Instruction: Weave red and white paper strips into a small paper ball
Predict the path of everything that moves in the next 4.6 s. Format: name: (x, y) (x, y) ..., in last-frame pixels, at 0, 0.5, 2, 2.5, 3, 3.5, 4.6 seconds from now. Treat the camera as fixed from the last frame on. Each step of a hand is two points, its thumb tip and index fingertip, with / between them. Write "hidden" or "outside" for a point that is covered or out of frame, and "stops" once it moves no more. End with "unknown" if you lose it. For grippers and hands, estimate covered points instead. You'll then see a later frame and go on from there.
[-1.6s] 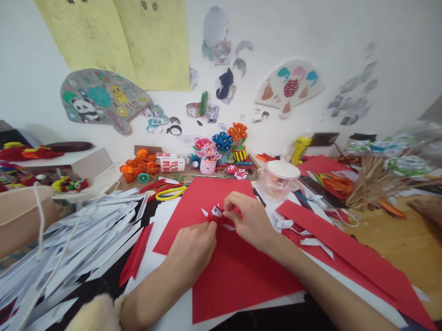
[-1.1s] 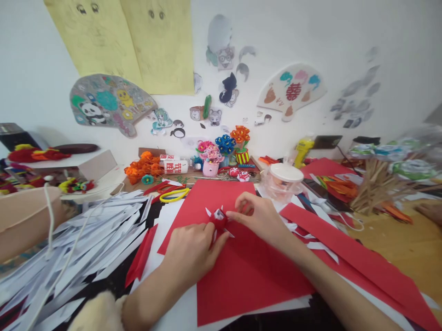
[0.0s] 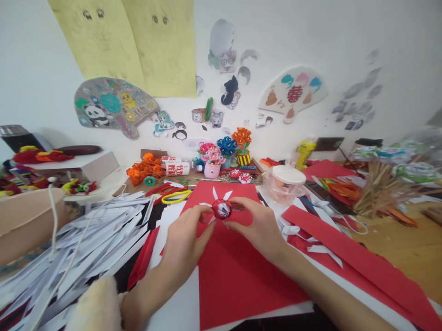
red and white woven paper ball: (222, 210) (223, 208) (229, 218) (222, 213) (225, 215) (224, 223) (224, 224)
left hand: (211, 221)/(212, 214) (213, 222)/(217, 207) (218, 224)/(224, 215) (216, 221)/(215, 211) (217, 223)/(219, 216) (219, 230)/(220, 218) (220, 230)/(212, 238)
right hand: (227, 222)/(228, 204) (231, 217)/(224, 197) (236, 221)/(225, 208) (228, 218)/(228, 202) (224, 225)/(224, 207) (223, 232)/(221, 213) (221, 243)/(219, 220)

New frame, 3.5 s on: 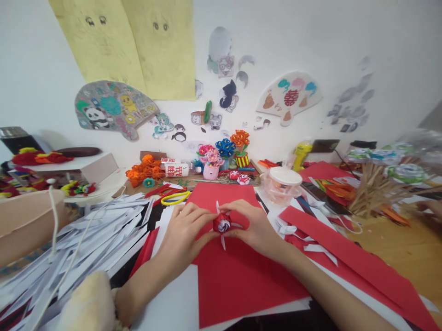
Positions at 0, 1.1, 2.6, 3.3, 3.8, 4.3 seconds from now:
red and white woven paper ball: (222, 223) (222, 225) (222, 225) (215, 221) (218, 222) (209, 215)
left hand: (218, 230)/(219, 218) (219, 230)/(211, 238) (219, 230)/(218, 235) (215, 225)/(215, 232) (212, 220)/(212, 230) (208, 217)/(210, 225)
right hand: (222, 232)/(219, 213) (220, 243)/(218, 220) (222, 243)/(216, 212) (224, 229)/(227, 238) (223, 232)/(224, 239) (227, 218)/(229, 216)

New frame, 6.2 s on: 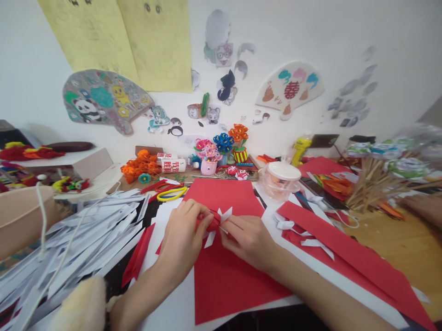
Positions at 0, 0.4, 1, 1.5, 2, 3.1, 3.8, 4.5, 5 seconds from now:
red and white woven paper ball: (213, 221) (214, 212) (217, 207) stops
left hand: (208, 214)/(207, 223) (223, 225)/(222, 221) (216, 223)/(223, 219) (213, 222)/(221, 221) (216, 223)/(222, 220) (217, 224)/(222, 224) (213, 225)/(221, 225) stops
right hand: (224, 227)/(226, 238) (223, 224)/(228, 230) (224, 225)/(222, 226) (223, 225)/(218, 220) (223, 223)/(218, 222) (225, 227)/(223, 231) (261, 201)/(254, 204) (295, 168)/(306, 153) (273, 174)/(299, 157)

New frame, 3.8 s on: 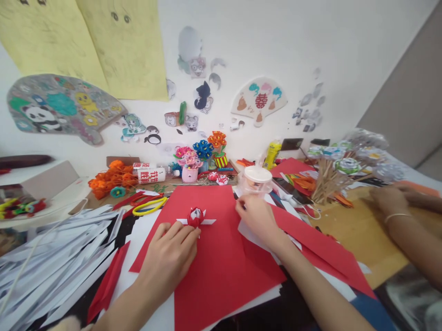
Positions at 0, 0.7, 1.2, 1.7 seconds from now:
lidded drink cup with straw in a plastic bag: (256, 182) (256, 182) (254, 182) (266, 178)
right hand: (240, 205)/(234, 209) (266, 173)/(274, 159) (249, 179)/(270, 162) (264, 165)/(270, 164)

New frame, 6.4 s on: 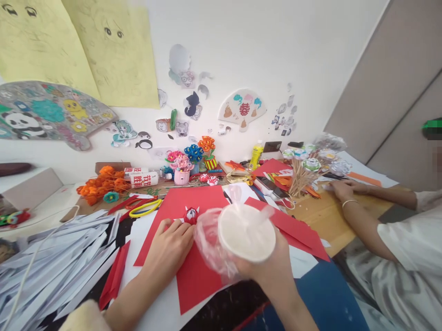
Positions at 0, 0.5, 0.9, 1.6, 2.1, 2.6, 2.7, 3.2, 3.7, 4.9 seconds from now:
red and white woven paper ball: (191, 216) (190, 212) (196, 212) (205, 211) stops
lidded drink cup with straw in a plastic bag: (242, 242) (238, 185) (238, 186) (243, 185) stops
left hand: (191, 231)/(194, 237) (191, 229)/(198, 228) (225, 185)/(224, 186) (242, 163)/(240, 164) (243, 163)/(240, 166) (245, 169)/(243, 174) (247, 169)/(243, 174) stops
right hand: (227, 237)/(237, 216) (232, 184)/(239, 174) (230, 188)/(244, 170) (241, 169)/(238, 167) (240, 170)/(239, 169) (240, 170)/(239, 169) (241, 170)/(240, 169) (242, 172)/(242, 162) (246, 175)/(246, 159) (242, 174)/(242, 164)

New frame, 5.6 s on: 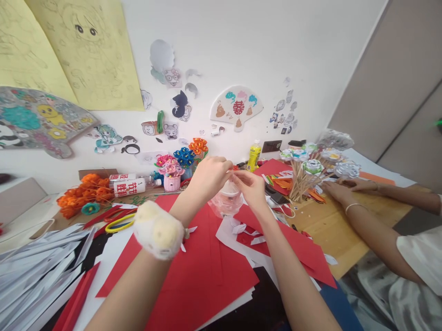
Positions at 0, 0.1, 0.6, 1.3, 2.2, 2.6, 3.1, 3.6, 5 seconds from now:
left hand: (231, 173)/(230, 175) (230, 173)/(228, 176) (229, 178)/(226, 184) (231, 178)/(230, 177) (228, 174)/(228, 180) (228, 175)/(227, 179) (229, 174)/(228, 179) (230, 174)/(229, 177) (227, 174)/(225, 178)

